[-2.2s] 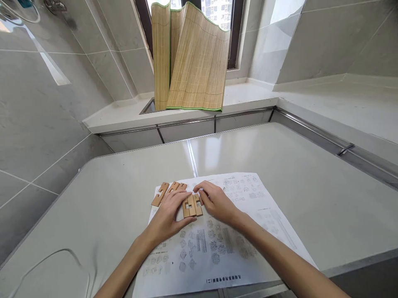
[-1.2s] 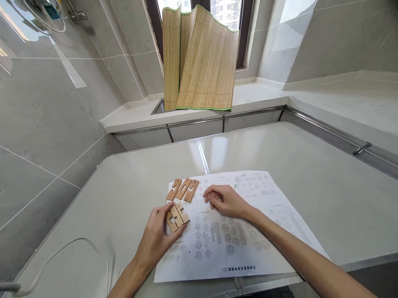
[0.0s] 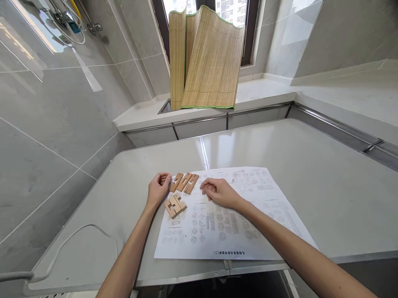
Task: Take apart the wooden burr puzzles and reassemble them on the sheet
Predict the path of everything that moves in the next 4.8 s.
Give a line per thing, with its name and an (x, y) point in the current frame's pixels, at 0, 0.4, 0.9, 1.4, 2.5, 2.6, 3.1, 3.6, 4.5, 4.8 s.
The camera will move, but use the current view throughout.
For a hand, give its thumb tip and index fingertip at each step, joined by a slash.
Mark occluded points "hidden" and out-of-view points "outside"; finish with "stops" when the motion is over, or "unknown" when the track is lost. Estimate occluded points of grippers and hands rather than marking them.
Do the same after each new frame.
flat brown slotted wooden piece marked 2: (184, 182) (184, 182) (184, 182) (184, 182) (184, 182) (184, 182) (188, 178) (188, 179) (187, 176) (187, 170)
left hand: (171, 176)/(170, 177) (171, 176)/(171, 178) (171, 178)/(172, 180) (172, 177)/(172, 179) (175, 172)/(177, 173) (178, 171)/(180, 172) (186, 182)/(187, 179) (188, 184)/(187, 180) (188, 179)/(191, 177) (185, 176)/(189, 173)
right hand: (208, 190)/(202, 192) (207, 191)/(202, 193) (204, 191)/(200, 194) (204, 192)/(199, 193) (201, 188)/(194, 190) (201, 186)/(194, 184) (199, 196)/(193, 177) (200, 196)/(196, 185) (201, 197)/(197, 177) (199, 197)/(196, 174)

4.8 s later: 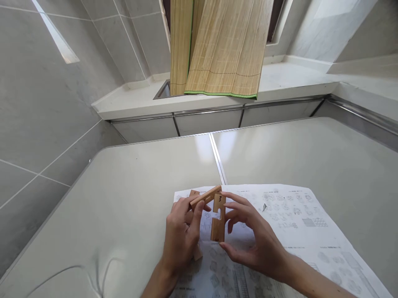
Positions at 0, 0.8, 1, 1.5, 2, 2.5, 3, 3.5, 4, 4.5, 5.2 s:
flat brown notched wooden piece marked 1: (219, 218) (216, 229) (215, 229) (213, 223) (224, 232) (229, 232) (233, 230) (234, 223) (232, 217) (227, 213) (227, 212)
flat brown slotted wooden piece marked 2: (206, 195) (208, 199) (208, 202) (205, 197) (218, 204) (218, 204) (219, 210) (221, 208) (231, 214) (222, 205) (229, 213)
left hand: (201, 204)/(206, 197) (211, 208)/(212, 200) (211, 206)/(216, 197) (207, 205)/(208, 195) (213, 210)/(220, 204) (215, 210)/(223, 198) (219, 216)/(227, 204) (220, 220)/(229, 200) (227, 229)/(237, 207) (214, 216)/(222, 199) (219, 223)/(227, 211)
right hand: (226, 241)/(224, 208) (229, 252)/(220, 217) (228, 252)/(219, 220) (223, 239)/(216, 217) (224, 239)/(226, 256) (229, 230)/(236, 249) (230, 223)/(242, 255) (235, 217)/(246, 245) (236, 212)/(241, 236) (233, 221)/(231, 241) (230, 221)/(226, 232)

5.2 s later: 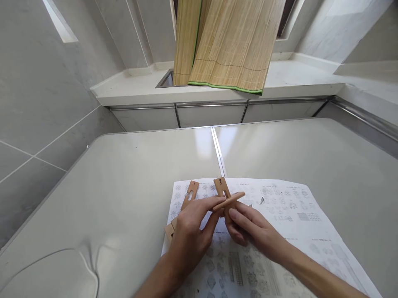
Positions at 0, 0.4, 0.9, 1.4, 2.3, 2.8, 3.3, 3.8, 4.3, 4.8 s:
flat brown notched wooden piece marked 1: (226, 201) (225, 201) (229, 197) (228, 199) (231, 195) (230, 195) (228, 197) (227, 199) (226, 205) (229, 210)
flat brown slotted wooden piece marked 2: (229, 201) (228, 204) (229, 198) (228, 200) (231, 196) (230, 196) (232, 199) (234, 203) (222, 214) (226, 217)
flat brown notched wooden piece: (190, 195) (190, 195) (190, 195) (189, 196) (202, 187) (196, 191) (209, 201) (217, 215) (225, 213) (232, 215)
left hand: (218, 211)/(227, 200) (218, 211)/(228, 204) (204, 205)/(207, 193) (195, 200)/(183, 203) (195, 185)/(199, 196) (194, 184)/(197, 201) (205, 196)/(214, 203) (214, 205)/(225, 211) (211, 202)/(220, 203) (218, 202)/(216, 217)
right hand: (229, 210)/(224, 220) (228, 211)/(222, 222) (230, 204)/(221, 213) (228, 205)/(221, 216) (232, 201)/(224, 210) (232, 202)/(224, 211) (232, 204)/(225, 217) (231, 211)/(221, 218) (229, 221)/(226, 233) (234, 226)/(232, 240)

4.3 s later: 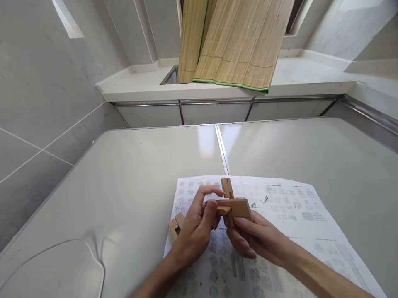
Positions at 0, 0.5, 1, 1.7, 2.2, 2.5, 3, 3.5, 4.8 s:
flat brown notched wooden piece marked 1: (230, 200) (233, 205) (234, 218) (277, 179) (294, 176) (298, 177) stops
flat brown slotted wooden piece marked 2: (226, 209) (230, 212) (231, 218) (280, 180) (296, 176) (299, 175) stops
flat brown notched wooden piece: (230, 208) (237, 210) (240, 217) (281, 178) (300, 174) (303, 178) stops
pale notched wooden bar marked 2: (180, 220) (180, 220) (180, 220) (180, 220) (180, 220) (180, 220) (180, 220) hidden (186, 230)
left hand: (216, 197)/(224, 198) (223, 198)/(220, 213) (225, 200)/(223, 213) (214, 193)/(218, 193) (216, 195)/(220, 197) (217, 197)/(221, 199) (221, 200)/(224, 205) (222, 210)/(205, 224) (190, 243)/(176, 216)
right hand: (233, 217)/(229, 228) (238, 221)/(235, 235) (236, 238)/(230, 253) (266, 178)/(261, 185) (288, 174)/(281, 176) (294, 174)/(286, 176) (266, 176)/(266, 184) (259, 178)/(259, 188) (240, 191)/(238, 203)

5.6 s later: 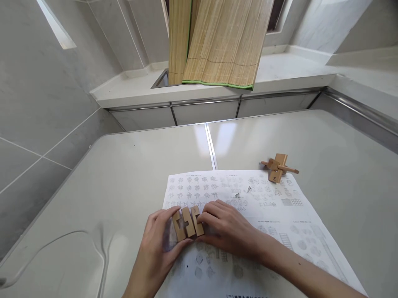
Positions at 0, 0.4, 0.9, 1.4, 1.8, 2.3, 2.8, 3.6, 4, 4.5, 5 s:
pale notched wooden bar marked 1: (178, 227) (175, 232) (180, 244) (181, 246) (182, 248) (177, 243) (168, 235) stops
pale notched wooden bar marked 2: (188, 222) (188, 222) (188, 222) (188, 222) (188, 222) (188, 222) (189, 224) (200, 223) (198, 228) (192, 229) (191, 239)
pale notched wooden bar marked 3: (198, 221) (192, 217) (182, 244) (182, 246) (183, 239) (177, 235) (167, 230) stops
left hand: (185, 234)/(178, 210) (182, 242)/(167, 214) (190, 260)/(172, 224) (192, 266)/(171, 225) (193, 271)/(173, 227) (186, 259)/(165, 224) (177, 244)/(156, 221) unknown
right hand: (198, 238)/(200, 228) (202, 228)/(192, 218) (197, 243)/(192, 238) (197, 246)/(192, 239) (198, 243)/(193, 236) (197, 237)/(193, 227) (198, 239)/(185, 231) (203, 230)/(194, 221) (197, 226)/(193, 224) (194, 233)/(187, 243) (197, 238)/(181, 234)

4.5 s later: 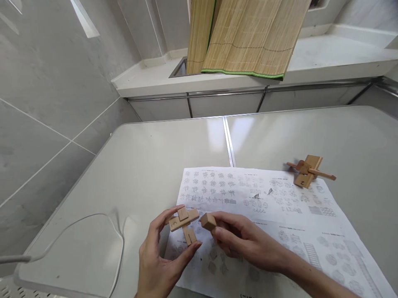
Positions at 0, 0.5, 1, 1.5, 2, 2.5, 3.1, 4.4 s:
pale notched wooden bar marked 1: (187, 226) (186, 227) (184, 228) (194, 233) (199, 242) (206, 249) (200, 251) (279, 167)
pale notched wooden bar marked 2: (210, 223) (209, 233) (210, 230) (206, 237) (206, 236) (209, 244) (201, 254) (279, 167)
pale notched wooden bar marked 3: (184, 219) (184, 220) (182, 222) (190, 226) (197, 232) (203, 239) (196, 244) (279, 166)
left hand: (195, 237)/(174, 210) (195, 235)/(174, 211) (193, 240)/(170, 213) (199, 247)/(183, 217) (200, 251)/(196, 226) (198, 253)/(206, 226) (210, 278)/(184, 231) (198, 236)/(193, 210)
right hand: (213, 227)/(204, 236) (216, 233)/(198, 226) (215, 222)/(208, 232) (214, 245)/(206, 223) (215, 245)/(209, 222) (215, 256)/(206, 229) (210, 250)/(207, 249) (276, 167)/(275, 176)

